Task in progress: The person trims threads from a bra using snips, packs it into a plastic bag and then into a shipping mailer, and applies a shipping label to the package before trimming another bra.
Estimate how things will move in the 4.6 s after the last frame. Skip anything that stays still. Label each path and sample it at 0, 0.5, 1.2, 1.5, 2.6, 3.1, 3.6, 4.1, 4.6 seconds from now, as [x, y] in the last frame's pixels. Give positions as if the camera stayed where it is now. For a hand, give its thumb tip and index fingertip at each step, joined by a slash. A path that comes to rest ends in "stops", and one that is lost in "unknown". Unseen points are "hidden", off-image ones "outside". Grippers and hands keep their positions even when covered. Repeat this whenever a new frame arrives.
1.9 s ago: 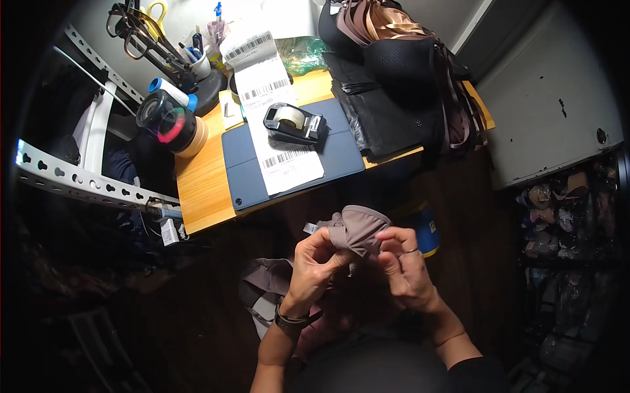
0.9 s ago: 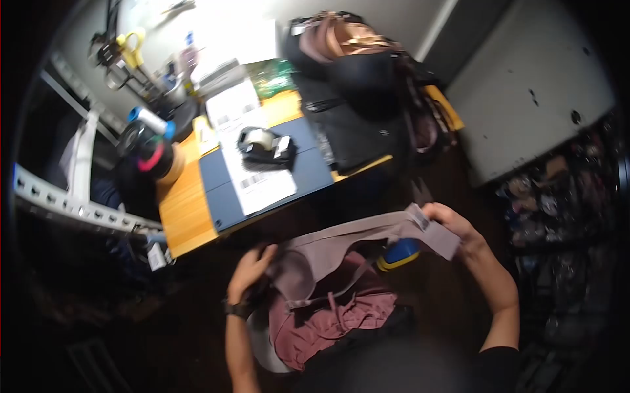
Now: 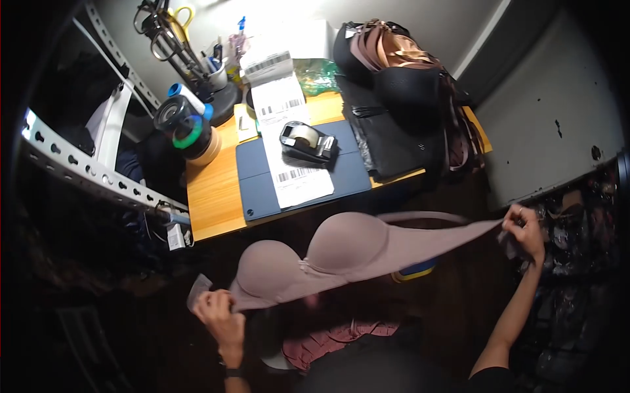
mauve padded bra: [310, 263] [320, 275] [237, 311] [308, 300] [338, 279] stops
metal thread snips: [516, 218] [352, 136] [340, 133] stops
left hand: [232, 311]/[230, 302] [256, 305]/[259, 291] [194, 349]/[190, 314] [261, 339]/[262, 320] [336, 255]/[337, 249] [373, 212]/[371, 208] [374, 212]/[370, 206] [403, 221]/[403, 215] [340, 200]/[343, 207]
right hand: [505, 225]/[509, 226] [364, 152]/[358, 127] [250, 356]/[245, 321] [340, 323]/[344, 299] [381, 212]/[382, 209] [383, 212]/[381, 210] [389, 244]/[383, 242] [388, 247]/[391, 249] [400, 222]/[401, 219]

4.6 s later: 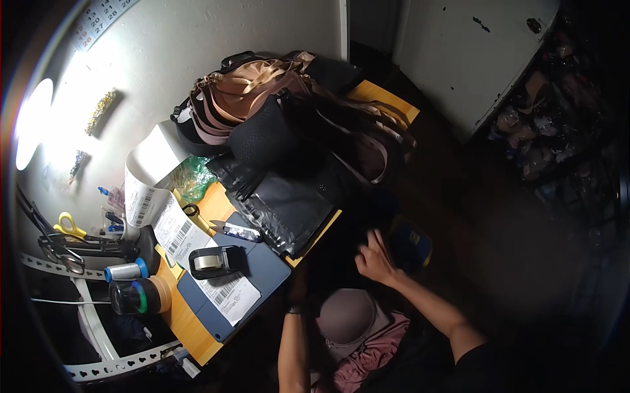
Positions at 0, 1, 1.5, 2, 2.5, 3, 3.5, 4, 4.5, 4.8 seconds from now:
clear plastic bag: hidden hidden [363, 278] [411, 330] [319, 358] [362, 323] [366, 304] [370, 292] [367, 294] [350, 301]
left hand: [295, 260]/[303, 263] [292, 271]/[297, 270] [310, 312]/[320, 307] [337, 334]/[355, 346] [288, 374]/[282, 366] [313, 348]/[319, 330] [355, 367]/[349, 349] [337, 352]/[309, 327] [356, 344]/[354, 319] [329, 348]/[317, 327]
right hand: [358, 256]/[359, 250] [359, 226]/[355, 221] [437, 278]/[419, 277] [369, 292]/[349, 265] [344, 315]/[345, 308] [382, 256]/[377, 236] [345, 263]/[363, 220] [354, 288]/[344, 268] [328, 318]/[321, 302] [317, 290]/[314, 276]

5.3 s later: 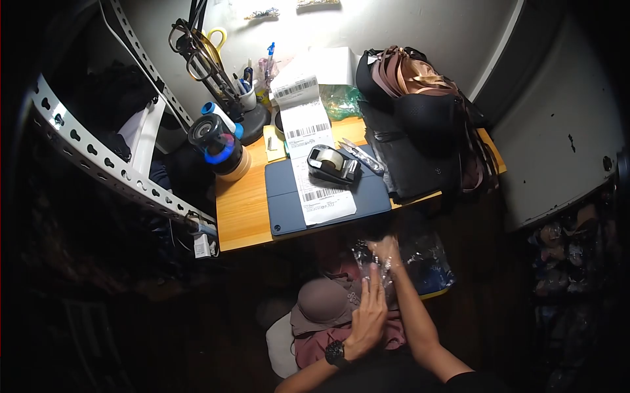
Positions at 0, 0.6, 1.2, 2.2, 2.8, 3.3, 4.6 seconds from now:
mauve padded bra: [345, 295] [345, 295] [345, 295] [345, 295] [345, 295] [351, 297] [380, 274]
clear plastic bag: [402, 263] [379, 257] [400, 260] [390, 260] [379, 263] [378, 260] [349, 265]
left hand: [371, 306]/[378, 279] [321, 267]/[318, 245] [385, 300]/[397, 267] [335, 268]/[339, 246] [333, 252]/[333, 238] [334, 254]/[339, 240] [343, 336]/[338, 298]
right hand: [362, 250]/[368, 239] [397, 255]/[413, 233] [357, 256]/[357, 248] [389, 251]/[393, 247] [342, 324]/[337, 302] [346, 314]/[340, 277] [387, 262]/[383, 261]

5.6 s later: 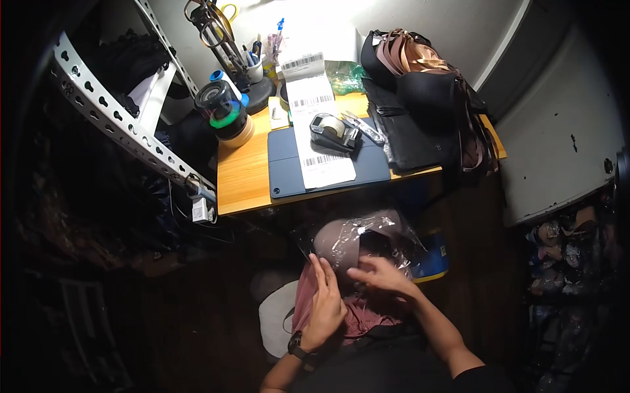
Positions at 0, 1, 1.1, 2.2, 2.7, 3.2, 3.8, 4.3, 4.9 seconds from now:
mauve padded bra: [359, 241] [350, 248] [350, 242] [334, 244] [330, 242] [333, 244] [340, 247] [334, 245] [333, 236]
clear plastic bag: [359, 246] [359, 257] [360, 251] [344, 251] [337, 250] [339, 248] [340, 248] [336, 247] [336, 243]
left hand: [334, 296]/[322, 257] [317, 309]/[319, 268] [321, 312]/[331, 275] [303, 296]/[305, 260] [282, 281]/[280, 251] [304, 281]/[300, 267] [309, 287]/[312, 278] [303, 288]/[305, 276] [315, 186]/[310, 164]
right hand: [349, 270]/[352, 270] [358, 239]/[348, 244] [349, 232]/[339, 231] [370, 235]/[371, 238] [409, 239]/[396, 221] [395, 251]/[402, 237] [396, 260]/[378, 256] [397, 259]/[381, 251] [346, 139]/[346, 101]

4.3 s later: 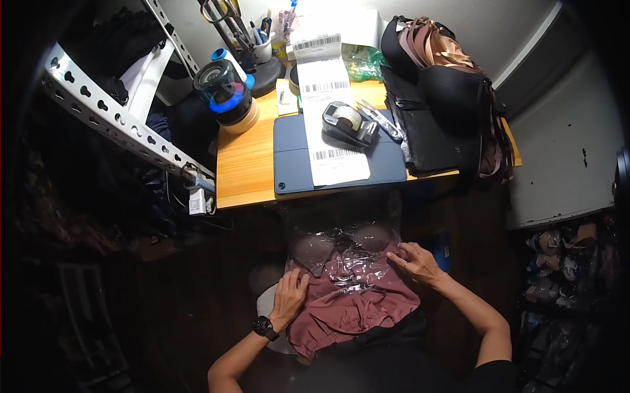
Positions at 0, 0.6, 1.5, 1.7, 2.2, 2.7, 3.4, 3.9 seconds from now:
black tape dispenser: [348, 126] [350, 125] [333, 144] stops
left hand: [304, 286]/[307, 275] [325, 186]/[322, 161] [324, 182]/[302, 144] [330, 167]/[314, 114] [334, 169]/[346, 157] [316, 229]/[325, 209] [293, 283]/[290, 281] [348, 271]/[355, 251]
right hand: [403, 262]/[388, 254] [364, 136]/[368, 92] [368, 141]/[365, 143] [346, 140]/[354, 151] [353, 177]/[354, 185] [413, 181]/[396, 210] [406, 266]/[409, 262] [394, 252]/[401, 248]

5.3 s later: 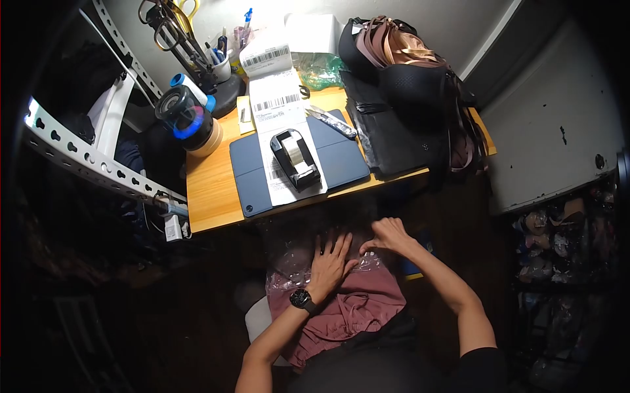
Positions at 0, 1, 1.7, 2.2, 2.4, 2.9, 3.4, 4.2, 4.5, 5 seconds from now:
mauve padded bra: [320, 253] [307, 260] [310, 263] [310, 255] [312, 253] [337, 258] [337, 258] [337, 258] hidden hidden
clear plastic bag: [321, 250] [304, 257] [314, 252] [318, 244] [319, 244] [325, 264] [325, 264] [325, 264] hidden hidden
black plastic shipping mailer: [396, 136] [396, 136] [396, 136] [396, 136] [396, 136] [396, 136] [399, 136] [406, 92] [384, 186] [351, 248]
left hand: [357, 262]/[347, 234] [295, 186]/[297, 147] [279, 289]/[253, 274] [264, 269]/[257, 273] [267, 269]/[258, 270] [239, 255]/[232, 242] [373, 83]/[374, 88] [402, 98]/[381, 105] [336, 265]/[341, 253] [295, 263]/[267, 244]
right hand: [362, 252]/[381, 234] [319, 187]/[322, 194] [297, 272]/[290, 265] [274, 257]/[269, 252] [295, 246]/[305, 230] [357, 187]/[355, 176] [420, 94]/[421, 50] [413, 85]/[413, 51] [417, 128]/[431, 66] [357, 271]/[365, 262]

